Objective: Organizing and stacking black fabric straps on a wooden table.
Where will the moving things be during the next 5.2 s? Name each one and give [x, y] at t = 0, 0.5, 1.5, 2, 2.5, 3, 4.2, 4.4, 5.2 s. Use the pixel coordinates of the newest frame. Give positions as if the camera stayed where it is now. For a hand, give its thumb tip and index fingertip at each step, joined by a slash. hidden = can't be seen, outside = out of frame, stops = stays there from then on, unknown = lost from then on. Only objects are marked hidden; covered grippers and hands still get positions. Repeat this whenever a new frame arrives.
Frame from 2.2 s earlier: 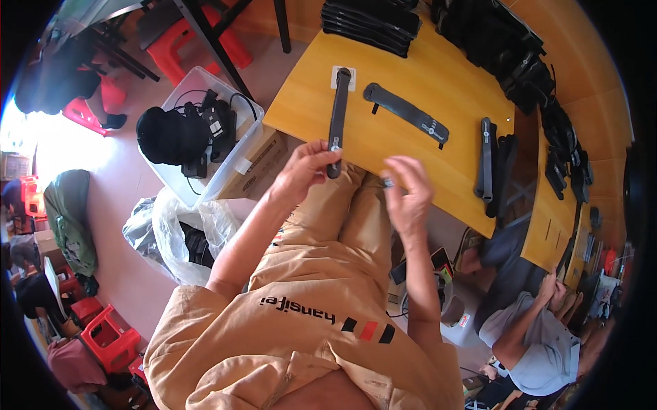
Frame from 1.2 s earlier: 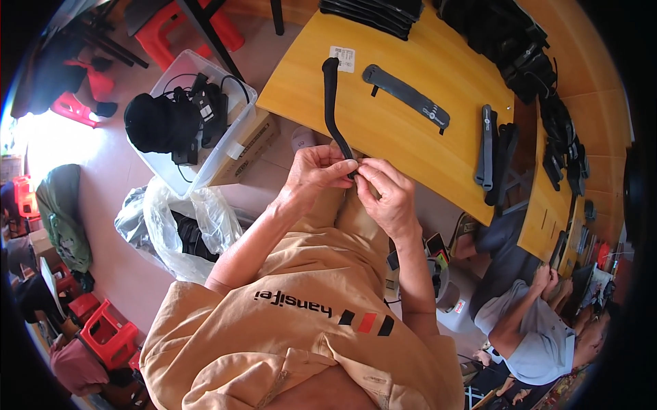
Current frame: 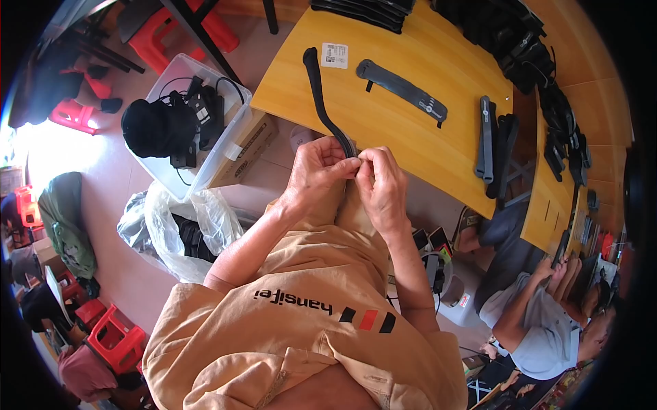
bundle of black fabric straps: [320, 109] [319, 106] [332, 117] [340, 144] [369, 192] [262, 140] [294, 71] stops
single black fabric strap with white logo: hidden hidden hidden hidden [404, 187] [548, 176] [452, 152] [416, 162] [396, 104]
left hand: [358, 161]/[357, 147] [346, 159]/[350, 150] [346, 174]/[339, 186] [337, 187]/[318, 219] [304, 230]/[271, 245] [214, 188]/[199, 216] [283, 112]/[280, 129] [399, 157]/[399, 131] [360, 85]/[354, 86]
right hand: [364, 163]/[366, 156] [357, 164]/[359, 155] [355, 174]/[354, 169] [331, 198]/[352, 185] [450, 174]/[439, 182] [581, 175]/[572, 184] [490, 187]/[485, 176] [453, 179]/[442, 161] [436, 133]/[437, 130]

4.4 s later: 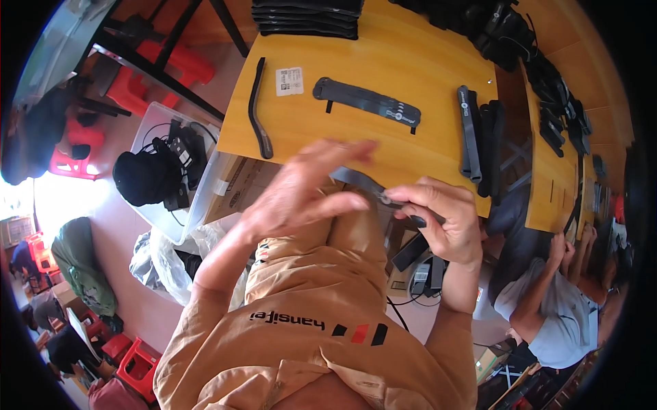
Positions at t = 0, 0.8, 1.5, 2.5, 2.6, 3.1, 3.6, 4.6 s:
single black fabric strap with white logo: [376, 191] [362, 121] stops
left hand: [355, 189]/[355, 158] [320, 106]/[316, 108] [320, 99]/[315, 97] stops
right hand: [422, 199]/[402, 186] [412, 140]/[413, 136] [417, 129]/[419, 123] stops

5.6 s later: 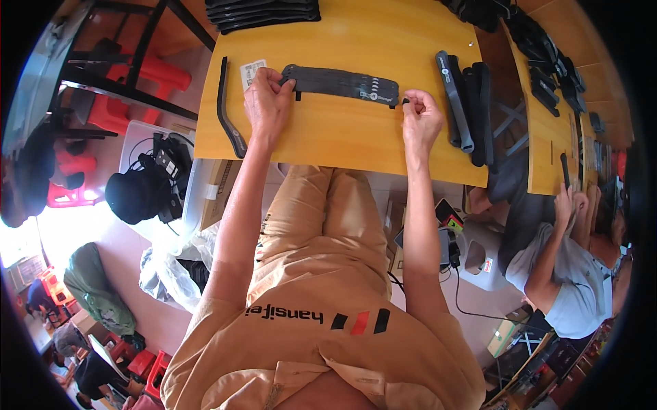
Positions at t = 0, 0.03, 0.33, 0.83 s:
left hand: [290, 82]/[277, 79] [290, 82]/[277, 79] [287, 89]/[275, 78] [320, 119]/[302, 81]
right hand: [405, 99]/[406, 94] [406, 99]/[407, 94] [413, 97]/[415, 89] [386, 116]/[398, 93]

